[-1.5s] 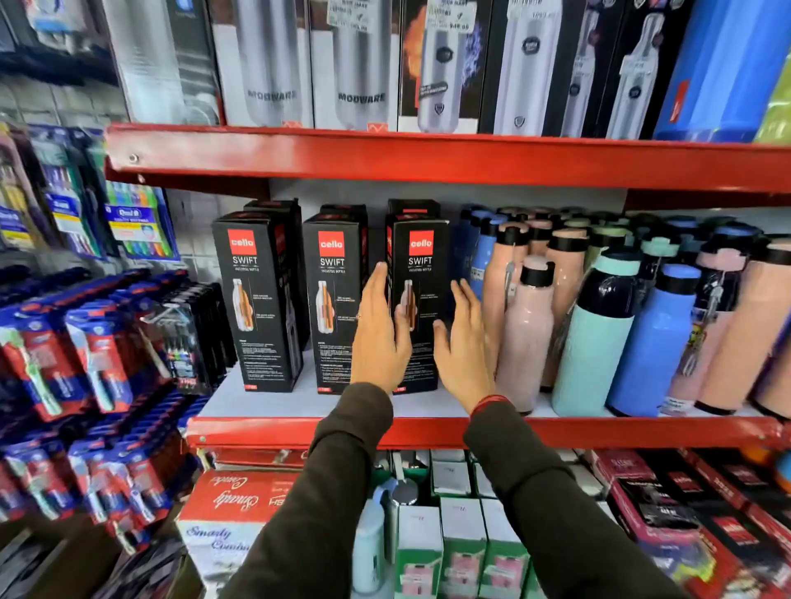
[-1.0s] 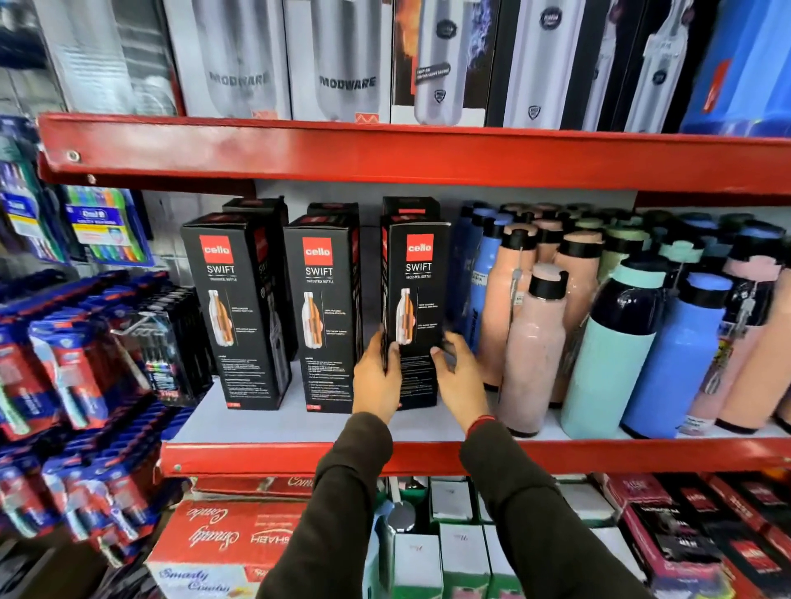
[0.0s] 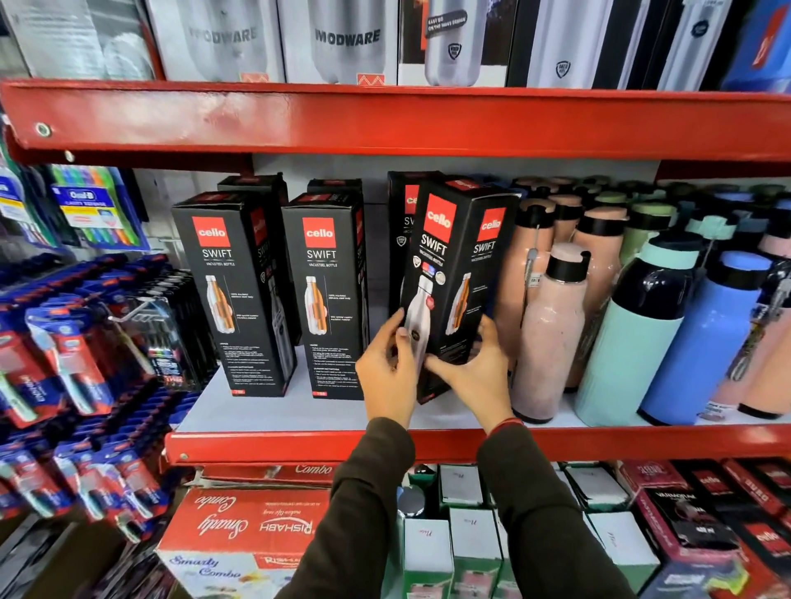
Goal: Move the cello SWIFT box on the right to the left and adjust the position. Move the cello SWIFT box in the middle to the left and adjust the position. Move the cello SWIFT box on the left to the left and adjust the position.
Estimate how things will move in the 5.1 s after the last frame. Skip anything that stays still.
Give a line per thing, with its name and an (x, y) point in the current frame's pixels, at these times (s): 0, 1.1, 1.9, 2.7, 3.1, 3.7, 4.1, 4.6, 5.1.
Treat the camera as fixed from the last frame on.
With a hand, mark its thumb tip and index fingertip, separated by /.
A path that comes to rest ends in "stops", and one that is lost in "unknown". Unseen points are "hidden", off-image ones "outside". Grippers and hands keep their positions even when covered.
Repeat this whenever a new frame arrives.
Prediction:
black cello SWIFT bottle box: (452, 290) (428, 296) stops
left hand: (400, 331)/(404, 313) (404, 346)/(393, 321) (313, 351)/(294, 319) (268, 338)/(302, 336) (288, 347)/(291, 325) (301, 354)/(301, 331) (304, 358)/(303, 334) (239, 347)/(227, 313) (181, 336)/(218, 324)
right hand: (423, 358)/(459, 317) (443, 353)/(450, 311) (378, 361)/(380, 331) (300, 368)/(360, 320) (313, 372)/(360, 313) (352, 367)/(364, 317) (358, 364)/(367, 323) (296, 354)/(296, 323) (258, 377)/(271, 332)

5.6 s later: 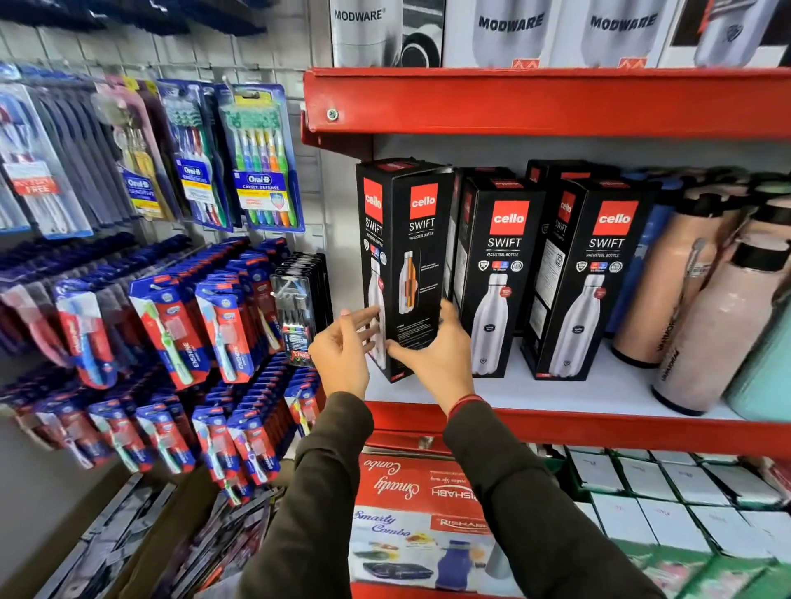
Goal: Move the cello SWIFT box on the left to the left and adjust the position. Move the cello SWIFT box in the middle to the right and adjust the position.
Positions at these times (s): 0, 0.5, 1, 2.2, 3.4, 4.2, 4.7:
black cello SWIFT bottle box: (496, 280) (496, 280) (496, 280) (496, 280) (492, 286) (505, 303) (512, 305)
black cello SWIFT bottle box: (404, 269) (388, 273) (399, 282) (395, 298) stops
left hand: (347, 311)/(377, 311) (359, 315)/(356, 300) (375, 322)/(375, 306) (369, 351)/(372, 336) (463, 323)/(457, 314) (473, 349)/(464, 340) (490, 360)/(478, 335)
right hand: (384, 342)/(425, 303) (397, 342)/(433, 287) (424, 341)/(429, 293) (426, 351)/(430, 322) (516, 326)/(516, 315) (537, 353)/(533, 336) (566, 353)/(563, 333)

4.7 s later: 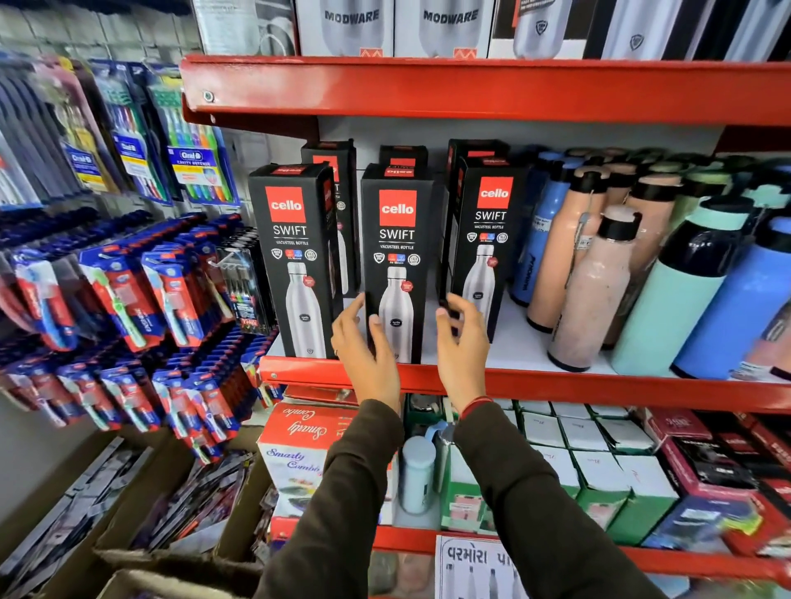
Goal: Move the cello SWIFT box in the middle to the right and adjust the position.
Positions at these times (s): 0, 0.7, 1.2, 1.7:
black cello SWIFT bottle box: (483, 252) (481, 254) (480, 264) (488, 271)
left hand: (373, 316)/(365, 295) (461, 287)/(450, 279) (453, 297)/(448, 291) (459, 313)/(453, 306)
right hand: (443, 311)/(447, 295) (498, 290)/(502, 279) (504, 301)/(504, 292) (514, 318)/(512, 308)

